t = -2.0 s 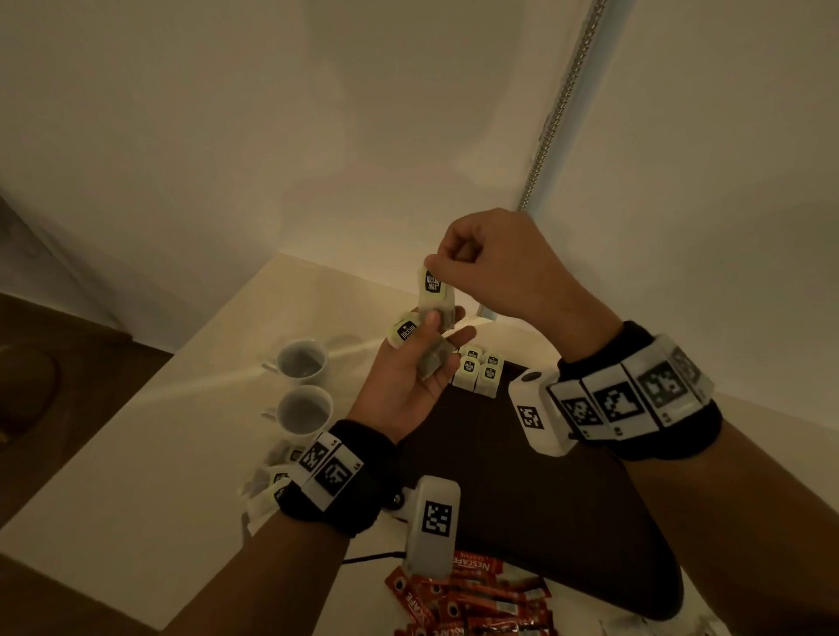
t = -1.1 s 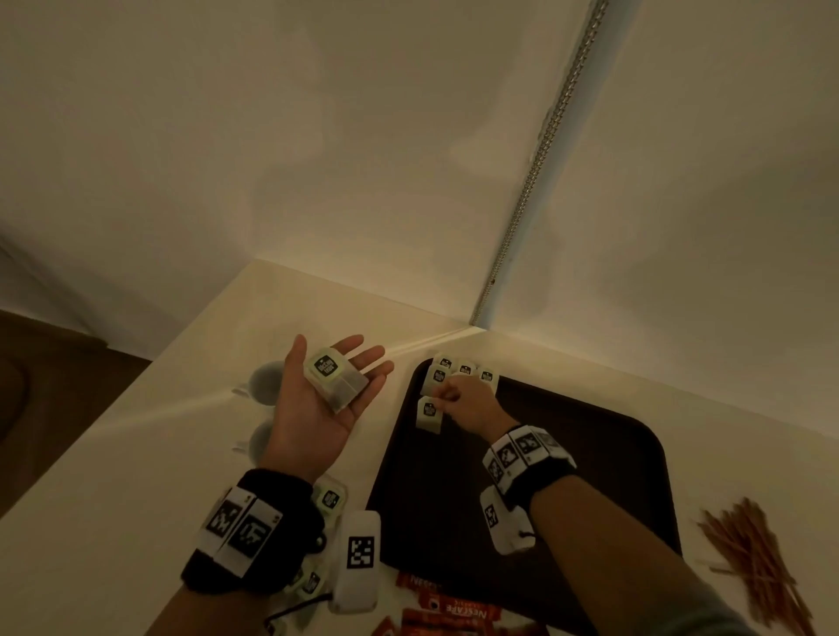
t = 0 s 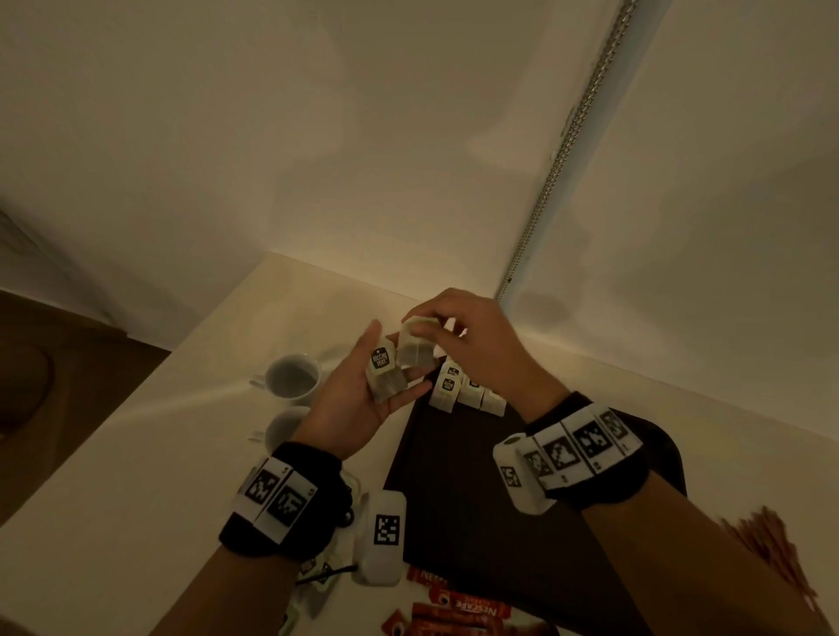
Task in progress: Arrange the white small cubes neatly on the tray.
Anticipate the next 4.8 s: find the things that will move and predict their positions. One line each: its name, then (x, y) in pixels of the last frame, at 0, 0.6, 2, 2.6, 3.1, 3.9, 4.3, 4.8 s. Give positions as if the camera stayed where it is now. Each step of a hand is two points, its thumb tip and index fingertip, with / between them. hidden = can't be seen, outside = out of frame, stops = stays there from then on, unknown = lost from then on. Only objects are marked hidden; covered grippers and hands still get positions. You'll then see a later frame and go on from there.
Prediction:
white tea bag packet: (417, 345) (432, 308) (467, 402) stops
white tea bag packet: (384, 368) (400, 360) (380, 379) (427, 333) (432, 325) (495, 370) (486, 437) (493, 408)
left hand: (376, 321)/(419, 331) (434, 344)/(444, 331) (340, 326)/(406, 341) (419, 328)/(429, 322) (438, 344)/(459, 346) (371, 398)/(385, 387) (294, 479)/(309, 471) (233, 513)/(253, 506)
right hand: (413, 324)/(404, 316) (424, 271)/(419, 270) (461, 346)/(461, 346) (410, 302)/(410, 305) (417, 279)/(424, 284) (493, 349)/(493, 350) (495, 423)/(492, 419) (504, 393)/(501, 389)

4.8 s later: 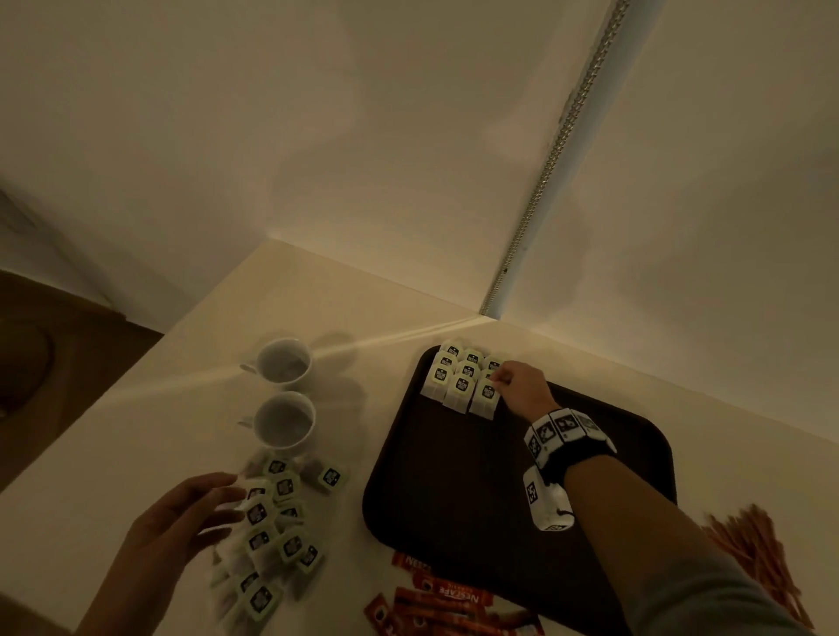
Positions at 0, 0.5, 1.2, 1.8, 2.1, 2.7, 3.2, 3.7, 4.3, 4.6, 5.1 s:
white tea bag packet: hidden hidden hidden (254, 562) (284, 534) (274, 491) (296, 473) (354, 437) (356, 420) (356, 384) (422, 385)
white tea bag packet: hidden hidden hidden hidden hidden hidden hidden (320, 399) (322, 386) (334, 390) (331, 392)
white tea bag packet: (258, 602) (258, 602) (254, 601) (255, 604) (235, 585) (212, 620) hidden hidden hidden hidden hidden
left hand: (218, 492)/(238, 486) (197, 511)/(215, 501) (255, 625)/(245, 598) (251, 610)/(236, 594) (241, 603)/(227, 577) (232, 479)/(244, 477) (297, 371)/(375, 412) (355, 376)/(369, 372) (359, 359)/(377, 375) (383, 378)/(385, 358) (324, 355)/(353, 351)
right hand: (497, 384)/(494, 380) (302, 559)/(298, 512) (292, 574)/(281, 541) (289, 552)/(293, 538) (299, 530)/(304, 515) (298, 468)/(296, 450) (321, 397)/(318, 398) (362, 354)/(361, 345) (366, 350)/(395, 350) (381, 329)/(398, 321) (444, 360)/(439, 355)

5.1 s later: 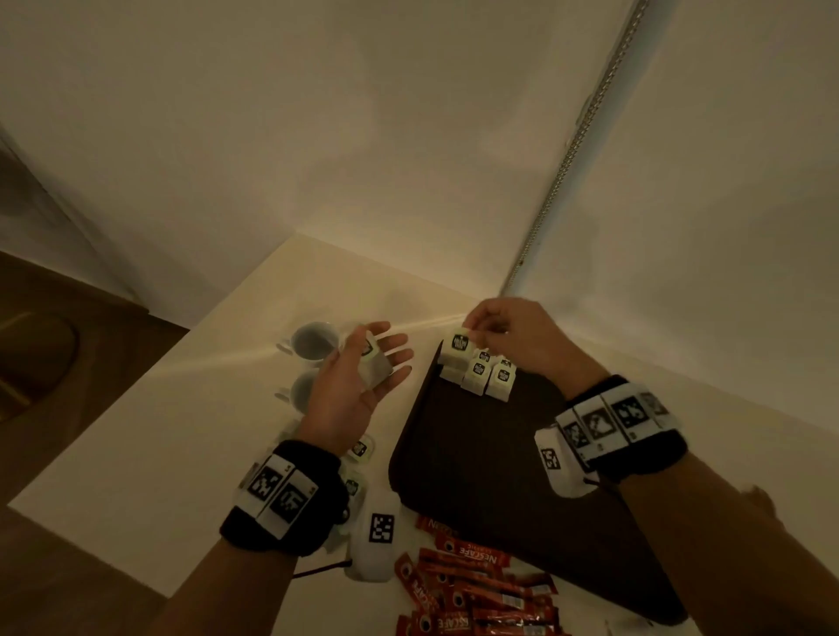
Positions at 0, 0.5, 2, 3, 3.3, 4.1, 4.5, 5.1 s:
white tea bag packet: (456, 349) (450, 381) stops
white tea bag packet: (371, 359) (363, 352) (428, 314) (475, 356) (467, 404) (476, 383) stops
white tea bag packet: hidden hidden (405, 353) (388, 334) (391, 334) (422, 333) (452, 296) (456, 319)
left hand: (366, 325)/(390, 323) (340, 312)/(384, 322) (413, 316)/(424, 315) (362, 298)/(409, 305) (360, 304)/(408, 311) (377, 287)/(440, 310) (434, 302)/(445, 288) (448, 310)/(461, 313)
right hand: (470, 335)/(466, 331) (460, 368)/(460, 366) (408, 280)/(407, 273) (485, 341)/(478, 335) (477, 390)/(476, 388) (413, 319)/(409, 308) (425, 273)/(423, 273) (427, 274)/(432, 280)

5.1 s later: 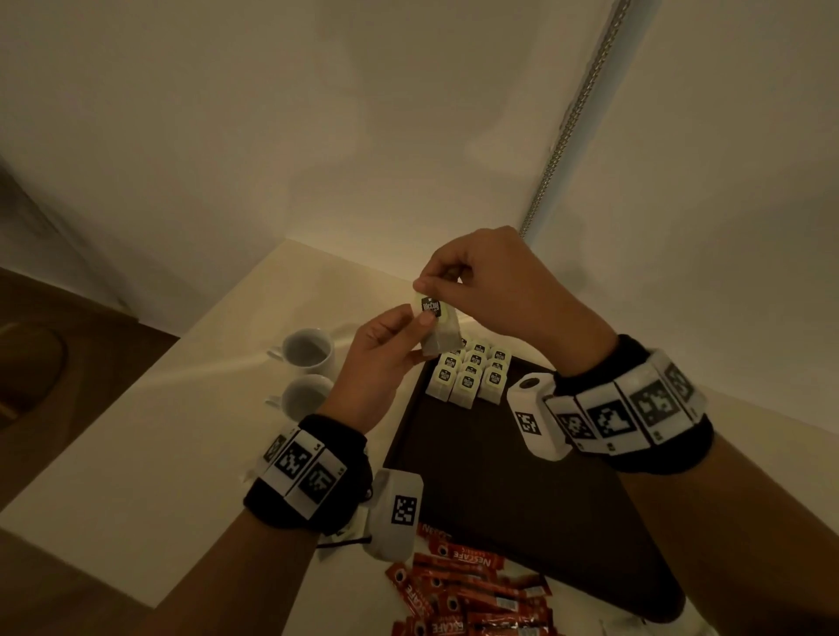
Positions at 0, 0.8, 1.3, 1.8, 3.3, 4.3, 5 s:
white tea bag packet: (438, 324) (500, 380) (492, 398) hidden (488, 399) stops
white tea bag packet: hidden hidden hidden hidden (317, 501) (440, 357) (432, 325)
white tea bag packet: hidden hidden hidden hidden hidden (377, 354) (385, 338)
left hand: (435, 315)/(447, 318) (378, 390)/(384, 377) (270, 479)/(287, 473) (250, 490)/(269, 482) (293, 451)/(314, 465) (414, 345)/(414, 343) (432, 342)/(426, 319)
right hand: (413, 280)/(419, 285) (506, 364)/(504, 361) (501, 386)/(502, 384) (465, 375)/(470, 368) (329, 517)/(332, 489) (429, 322)/(422, 320) (441, 285)/(437, 293)

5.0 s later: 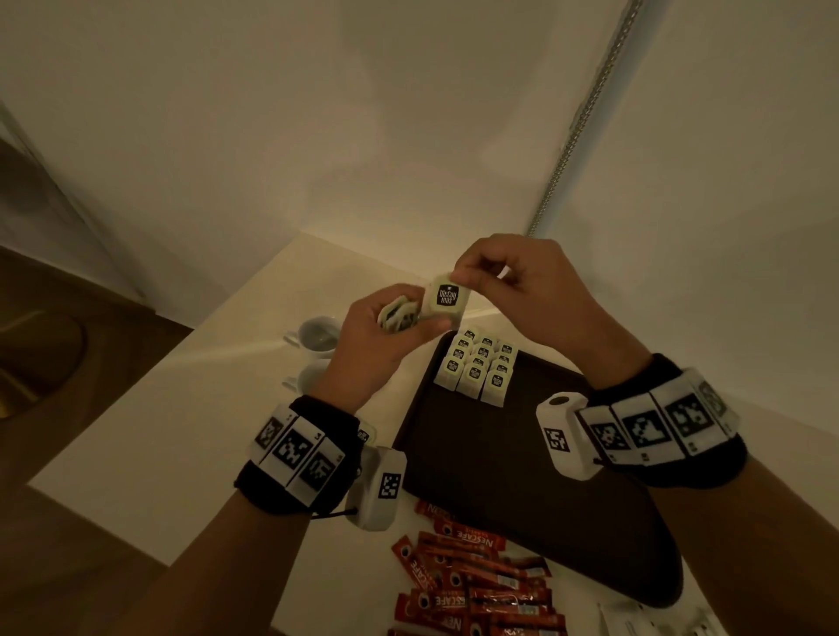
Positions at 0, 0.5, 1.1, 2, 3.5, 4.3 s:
white tea bag packet: (444, 303) (445, 304) (451, 288) (440, 399) (446, 372) (446, 372)
white tea bag packet: (400, 316) (409, 321) (416, 320) (365, 349) (429, 275) (434, 274)
white tea bag packet: hidden hidden hidden hidden (387, 315) (404, 321)
left hand: (444, 321)/(438, 300) (444, 314)/(445, 308) (461, 324)/(453, 304) (351, 314)/(379, 328) (401, 288)/(416, 285) (424, 298)/(435, 293)
right hand: (454, 267)/(450, 275) (442, 283)/(439, 239) (448, 258)/(444, 253) (449, 384)/(449, 381) (433, 259)/(431, 259) (428, 242)/(429, 248)

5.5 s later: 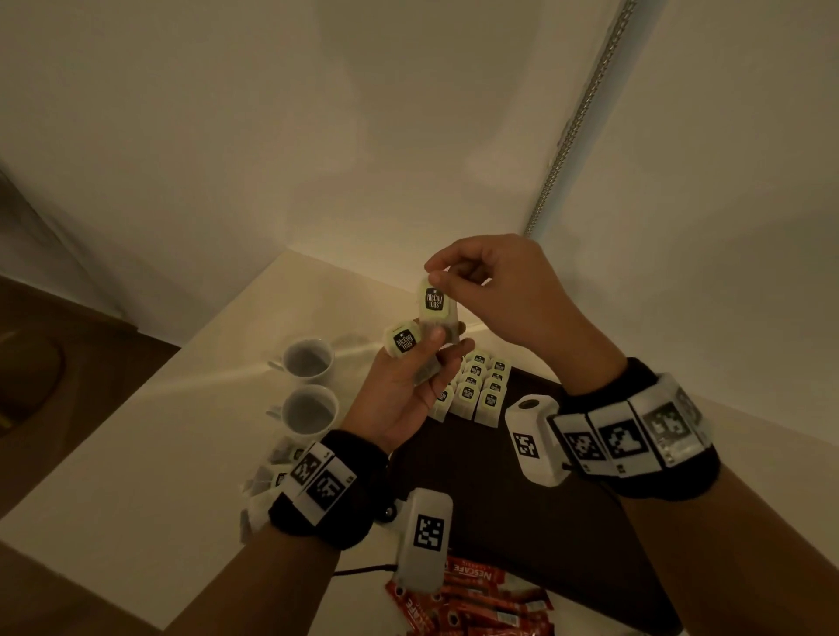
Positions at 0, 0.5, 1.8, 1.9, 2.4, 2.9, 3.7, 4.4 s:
white tea bag packet: (437, 309) (463, 392) (460, 410) stops
white tea bag packet: (409, 348) (356, 372) (409, 320) (410, 313) (416, 312) (473, 370) (486, 419) (477, 425)
left hand: (437, 330)/(447, 319) (336, 332)/(382, 334) (403, 304)/(419, 299) (408, 309)/(420, 306) (418, 333)/(429, 325) (372, 406)/(379, 391) (239, 530)/(259, 525) (274, 518)/(265, 486)
right hand: (430, 272)/(423, 267) (471, 372)/(466, 368) (407, 298)/(401, 297) (409, 284)/(402, 284) (419, 275)/(416, 279) (478, 351)/(472, 349) (495, 405)/(496, 402) (347, 492)/(341, 481)

